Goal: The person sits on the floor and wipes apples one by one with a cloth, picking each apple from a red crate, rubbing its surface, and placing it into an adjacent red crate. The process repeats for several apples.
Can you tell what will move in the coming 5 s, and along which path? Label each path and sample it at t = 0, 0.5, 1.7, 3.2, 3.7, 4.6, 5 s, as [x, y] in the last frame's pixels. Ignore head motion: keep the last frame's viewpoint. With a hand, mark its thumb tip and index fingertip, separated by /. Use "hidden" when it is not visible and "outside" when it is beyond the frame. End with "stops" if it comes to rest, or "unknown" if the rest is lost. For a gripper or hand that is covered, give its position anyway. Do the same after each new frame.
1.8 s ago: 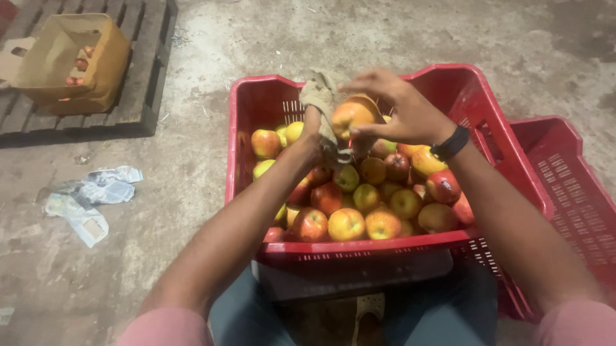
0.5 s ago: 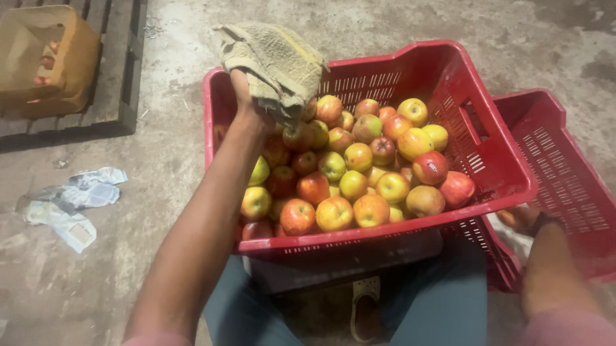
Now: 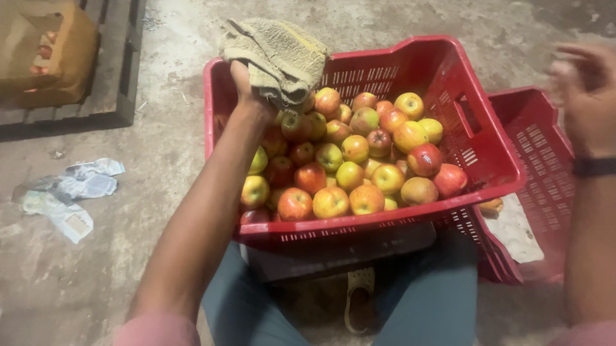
beige cloth: [276, 62] [304, 81] [312, 102] [319, 106] [312, 105] [311, 110] [302, 103]
large yellow apple with red blush: [410, 136] [396, 139] [328, 82] [329, 62] [329, 76] [323, 89] [320, 87]
left hand: [234, 42]/[270, 30] [272, 55]/[309, 51] [291, 73]/[331, 74] [302, 71]/[336, 77] [298, 74]/[335, 79] [295, 73]/[334, 75] [290, 68]/[334, 72]
right hand: [541, 81]/[537, 62] [389, 148]/[380, 131] [332, 96]/[327, 58] [324, 86]/[331, 47] [323, 101]/[321, 48] [328, 112]/[311, 58] [318, 106]/[311, 54]

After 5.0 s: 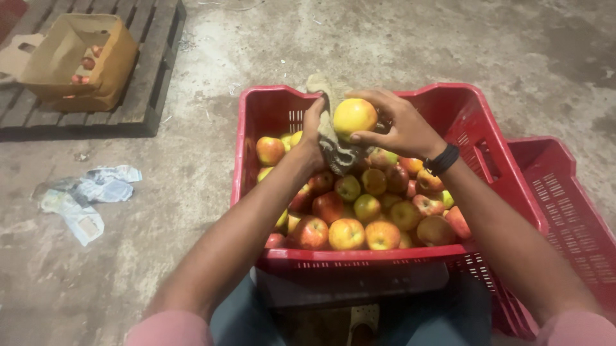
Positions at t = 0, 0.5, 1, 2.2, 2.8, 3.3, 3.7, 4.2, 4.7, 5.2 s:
beige cloth: [333, 130] [342, 135] [344, 136] [349, 136] [348, 133] [343, 130] [344, 132] [352, 143] stops
large yellow apple with red blush: [354, 118] [360, 121] [356, 113] [368, 104] [370, 99] [362, 102] [362, 107] [359, 116] [368, 116] [374, 130]
left hand: [325, 96]/[367, 104] [328, 103]/[363, 107] [329, 102]/[365, 104] [333, 106]/[364, 110] [332, 105]/[364, 108] [329, 95]/[367, 100] [332, 104]/[368, 108] [341, 111]/[370, 113] [340, 109]/[369, 113] [342, 111]/[373, 118]
right hand: [355, 138]/[353, 89] [366, 121]/[352, 97] [364, 127]/[361, 84] [368, 132]/[363, 84] [361, 128]/[362, 77] [366, 130]/[363, 83] [366, 130]/[364, 86] [367, 134]/[359, 98] [373, 132]/[364, 96] [374, 136]/[363, 107]

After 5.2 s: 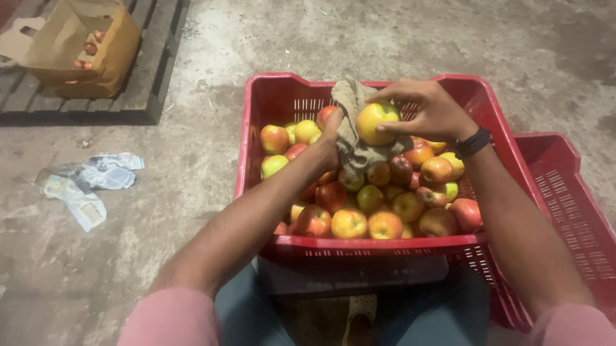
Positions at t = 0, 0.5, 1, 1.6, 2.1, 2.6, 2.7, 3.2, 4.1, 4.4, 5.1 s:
beige cloth: [356, 133] [351, 132] [348, 128] [346, 125] [364, 107] [361, 104] [357, 101] [355, 104] hidden hidden hidden
large yellow apple with red blush: [377, 123] [374, 130] [369, 117] [370, 120] [551, 65] [508, 251] [500, 249] hidden hidden hidden hidden
red and orange apple: [437, 170] [437, 170] [437, 170] [437, 170] [437, 170] [437, 170] [437, 170] [434, 171] [361, 104] [371, 102] [373, 106]
left hand: [346, 103]/[377, 111] [347, 102]/[377, 109] [343, 97]/[372, 102] [341, 96]/[370, 99] [345, 78]/[376, 86] [343, 78]/[372, 84] [341, 78]/[371, 83] [336, 76]/[369, 80] unknown
right hand: [380, 128]/[370, 98] [378, 138]/[364, 107] [370, 136]/[360, 95] [370, 136]/[360, 96] [529, 82]/[560, 45] outside outside [436, 181]/[421, 152] [376, 112]/[375, 96] [383, 102]/[380, 87] [385, 124]/[377, 92]

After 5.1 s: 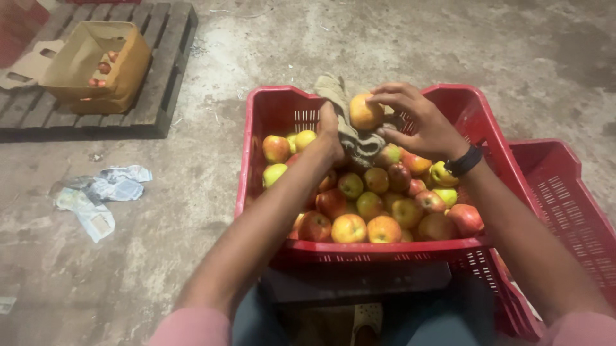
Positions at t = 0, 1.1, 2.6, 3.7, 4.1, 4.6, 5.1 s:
red and orange apple: [367, 111] [369, 110] [370, 105] [378, 117] [374, 120] [376, 111] [378, 100]
right hand: [382, 130]/[373, 98] [381, 109]/[379, 93] [375, 115]/[378, 82] [374, 129]/[375, 99] [373, 138]/[369, 97] [378, 134]/[375, 92] [379, 131]/[372, 82]

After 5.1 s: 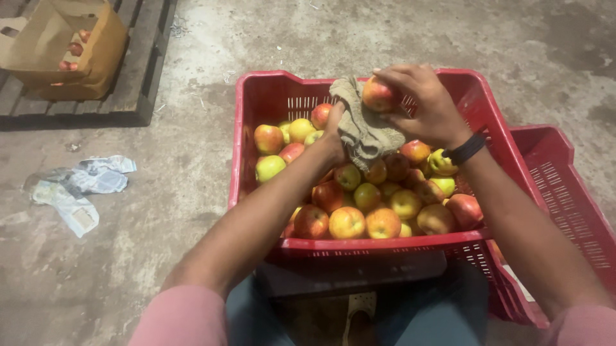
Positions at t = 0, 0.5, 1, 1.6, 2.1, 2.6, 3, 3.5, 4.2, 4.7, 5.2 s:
beige cloth: [362, 125] [364, 124] [365, 126] [366, 122] [367, 122] [361, 123] [374, 107] [375, 106] [373, 104] [365, 94] [364, 99]
red and orange apple: [381, 94] [390, 95] [382, 100] [383, 116] [385, 108] [378, 108] [430, 77] [570, 156] hidden hidden hidden
left hand: [353, 97]/[387, 102] [352, 96]/[386, 102] [348, 94]/[386, 101] [357, 91]/[390, 103] [352, 91]/[389, 100] [353, 90]/[389, 98] [352, 78]/[385, 81] [353, 83]/[383, 88] [344, 79]/[374, 79] [330, 77]/[363, 72] [330, 79]/[361, 75]
right hand: [381, 127]/[375, 75] [382, 115]/[387, 68] [390, 117]/[390, 81] [388, 124]/[384, 82] [392, 126]/[392, 70] [392, 126]/[388, 72] [427, 97]/[430, 56] [548, 155]/[562, 149] [516, 151]/[517, 138] [371, 208]/[357, 164] [383, 177]/[369, 160]

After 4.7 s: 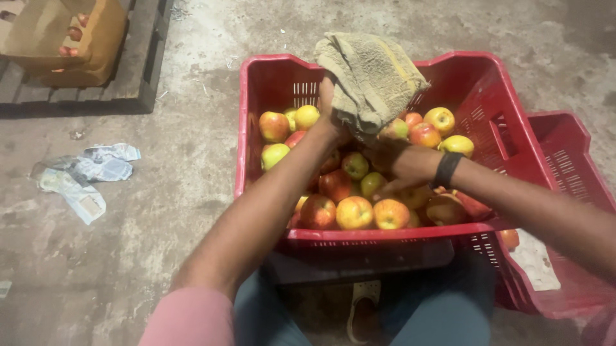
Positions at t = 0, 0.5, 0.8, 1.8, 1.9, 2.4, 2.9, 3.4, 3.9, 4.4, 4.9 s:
beige cloth: [371, 81] [369, 86] [359, 87] [372, 118] [370, 117] [373, 119] [374, 121] [373, 108] [372, 110] [374, 113] [373, 107]
small yellow-orange apple: [386, 162] [389, 163] [420, 102] [386, 102] [386, 98] [382, 102] [390, 107] [401, 96] [396, 86] [384, 105] [386, 122]
left hand: [334, 62]/[369, 57] [334, 65]/[367, 60] [331, 67]/[365, 61] [349, 88]/[380, 92] [349, 87]/[380, 91] [351, 89]/[380, 93] [359, 92]/[387, 100] [354, 87]/[381, 89] [351, 82]/[382, 84] [355, 82]/[388, 91] [362, 83]/[394, 89]
right hand: [376, 199]/[361, 154] [389, 168]/[374, 150] [411, 120]/[416, 87] [391, 98]/[392, 79] [389, 105]/[391, 75] [390, 101]/[393, 79] [386, 127]/[381, 89] [388, 110]/[388, 74] [394, 94]/[394, 64] [392, 94]/[401, 76] [386, 128]/[380, 100]

